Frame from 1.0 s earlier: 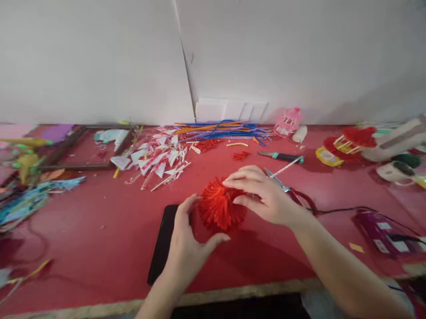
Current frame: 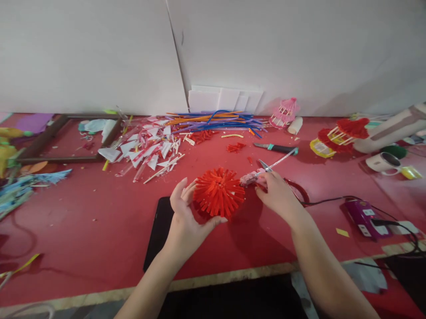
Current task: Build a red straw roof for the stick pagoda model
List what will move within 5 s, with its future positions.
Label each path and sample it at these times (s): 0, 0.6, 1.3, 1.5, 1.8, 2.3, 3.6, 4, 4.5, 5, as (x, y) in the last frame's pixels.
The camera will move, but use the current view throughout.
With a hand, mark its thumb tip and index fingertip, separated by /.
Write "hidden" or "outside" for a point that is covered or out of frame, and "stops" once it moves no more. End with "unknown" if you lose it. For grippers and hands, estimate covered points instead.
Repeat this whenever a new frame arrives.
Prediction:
red-roofed stick pagoda model: (219, 193) (215, 191) (217, 200) (216, 202) (215, 201) (210, 197) (211, 189) stops
pink hot glue gun: (258, 177) (262, 175) (286, 221) (285, 223) (285, 223) (290, 227) (269, 185) stops
short red straw strip: hidden hidden hidden hidden hidden hidden hidden (243, 217) (241, 241) (241, 246)
left hand: (223, 216)/(187, 182) (217, 203)/(184, 179) (217, 214)/(197, 177) (217, 217)/(199, 178) (215, 217)/(197, 178) (211, 211)/(191, 173) (186, 205)/(163, 164) (181, 203)/(181, 194) (238, 248)/(241, 245) (230, 243)/(238, 250)
right hand: (259, 186)/(258, 179) (262, 183)/(270, 179) (273, 213)/(273, 217) (275, 214)/(277, 218) (277, 214)/(281, 224) (280, 219)/(286, 230) (243, 219)/(242, 217) (248, 215)/(241, 216) (243, 242)/(239, 243) (243, 258)/(248, 252)

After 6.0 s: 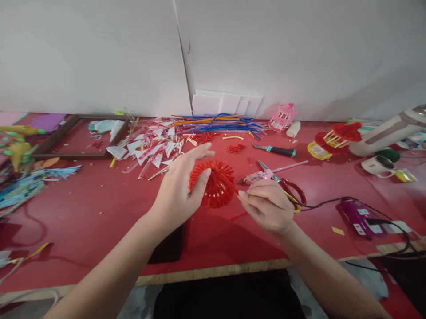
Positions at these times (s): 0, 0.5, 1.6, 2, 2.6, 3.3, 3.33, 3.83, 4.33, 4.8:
short red straw strip: (232, 189) (225, 184) (222, 182) (222, 181) hidden hidden hidden hidden hidden hidden
left hand: (206, 174)/(214, 152) (214, 184)/(201, 148) (218, 179)/(207, 154) (217, 178)/(207, 156) (216, 178)/(212, 159) (218, 188)/(223, 172) (218, 188)/(223, 173) (217, 187)/(222, 174) (220, 187)/(217, 172) (208, 183)/(216, 163)
right hand: (243, 195)/(239, 203) (234, 192)/(230, 199) (231, 191)/(223, 195) (231, 190)/(222, 190) (245, 185)/(241, 174) (238, 196)/(236, 197) (239, 195)/(236, 197) (257, 185)/(254, 183) (274, 190)/(271, 187) (276, 188)/(278, 180)

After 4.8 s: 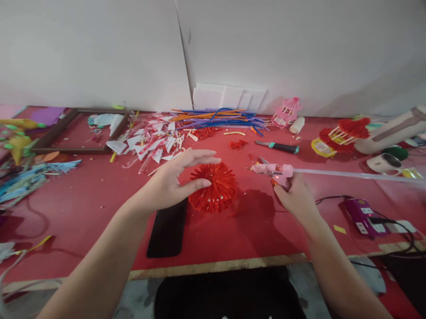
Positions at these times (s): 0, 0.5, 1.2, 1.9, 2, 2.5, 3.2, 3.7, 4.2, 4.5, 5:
pink hot glue gun: (274, 172) (291, 196) (265, 201) (265, 202) (265, 204) (268, 210) (280, 197) (258, 181) (263, 181) stops
short red straw strip: (238, 214) (238, 214) (238, 214) (238, 214) (238, 214) (238, 214) (238, 214) (238, 214) (237, 212) (235, 205) (229, 217)
left hand: (208, 179)/(217, 159) (220, 188)/(221, 168) (215, 187)/(222, 155) (214, 186)/(224, 168) (213, 187)/(223, 168) (213, 187)/(221, 158) (217, 192)/(222, 163) (213, 183)/(219, 164) (203, 168)/(207, 160) (229, 207)/(231, 205) (227, 220)/(229, 223)
right hand: (277, 185)/(280, 177) (277, 202)/(275, 204) (266, 205)/(263, 207) (267, 205)/(272, 215) (268, 207)/(273, 217) (270, 212)/(275, 219) (277, 200)/(274, 195) (258, 196)/(252, 190) (248, 209)/(246, 213) (247, 208)/(247, 210) (229, 225)/(230, 222)

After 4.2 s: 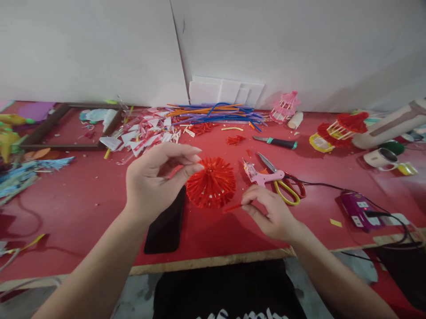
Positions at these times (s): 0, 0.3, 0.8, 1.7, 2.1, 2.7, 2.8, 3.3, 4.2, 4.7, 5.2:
short red straw strip: (234, 208) (230, 201) (225, 213) (220, 245) (223, 235) (223, 187) (222, 186) (221, 184) stops
left hand: (198, 164)/(202, 155) (225, 203)/(227, 201) (223, 216)/(224, 220) (210, 232)/(214, 250) (204, 214)/(213, 232) (205, 184)/(207, 153) (204, 185)/(206, 153) (215, 180)/(211, 157) (216, 175)/(215, 166) (218, 175)/(213, 165) (220, 178)/(216, 166)
right hand: (245, 204)/(243, 209) (243, 203)/(243, 206) (225, 221)/(226, 218) (227, 256)/(227, 260) (237, 249)/(234, 250) (233, 203)/(225, 205) (233, 202)/(224, 203) (234, 200)/(221, 196) (231, 193)/(221, 196) (229, 194)/(223, 196) (231, 198)/(221, 196)

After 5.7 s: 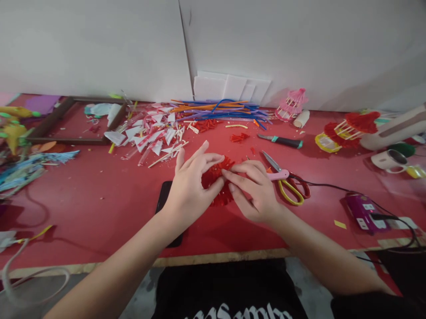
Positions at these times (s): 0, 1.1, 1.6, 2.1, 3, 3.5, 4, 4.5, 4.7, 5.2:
pink hot glue gun: (270, 175) (261, 178) (298, 148) (283, 193) (261, 209) (260, 212) (278, 187) (252, 185) stops
short red straw strip: hidden hidden hidden hidden hidden hidden hidden hidden (235, 137) (240, 127)
left hand: (219, 177)/(222, 164) (223, 173)/(228, 164) (222, 168)/(232, 157) (208, 155)/(221, 156) (222, 206)/(212, 167) (216, 196)/(209, 168) (207, 195)/(208, 168) (204, 198)/(202, 166) unknown
right hand: (234, 185)/(220, 174) (276, 183)/(265, 171) (279, 155)/(275, 152) (270, 187)/(267, 185) (267, 198)/(263, 199) (269, 204)/(265, 203) (276, 183)/(273, 174) (256, 145)/(253, 145) (234, 138)/(236, 132) (241, 126)/(238, 125)

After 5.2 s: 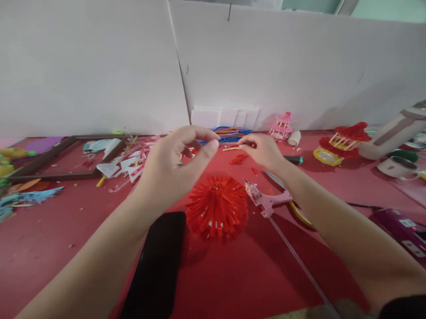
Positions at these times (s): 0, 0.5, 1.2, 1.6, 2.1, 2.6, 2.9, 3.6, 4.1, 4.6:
red-roofed stick pagoda model: (217, 207) (217, 207) (217, 207) (217, 207) (221, 207) (221, 208) (221, 208) (225, 207) stops
short red straw strip: (240, 147) (234, 162) (247, 197) (241, 199) (237, 201) (232, 202) (231, 204) (237, 206) stops
left hand: (220, 143)/(219, 141) (230, 159)/(229, 159) (237, 188)/(245, 195) (230, 177)/(237, 161) (220, 210)/(224, 174) (220, 209)/(228, 175) (220, 204)/(230, 177) (228, 199)/(229, 175) stops
right hand: (241, 146)/(237, 146) (235, 163)/(232, 162) (253, 207)/(258, 210) (267, 205)/(253, 208) (260, 205)/(249, 213) (249, 210)/(242, 212) (247, 216)/(241, 218) (252, 221)/(249, 229) (251, 220)/(243, 221) (256, 216)/(241, 220)

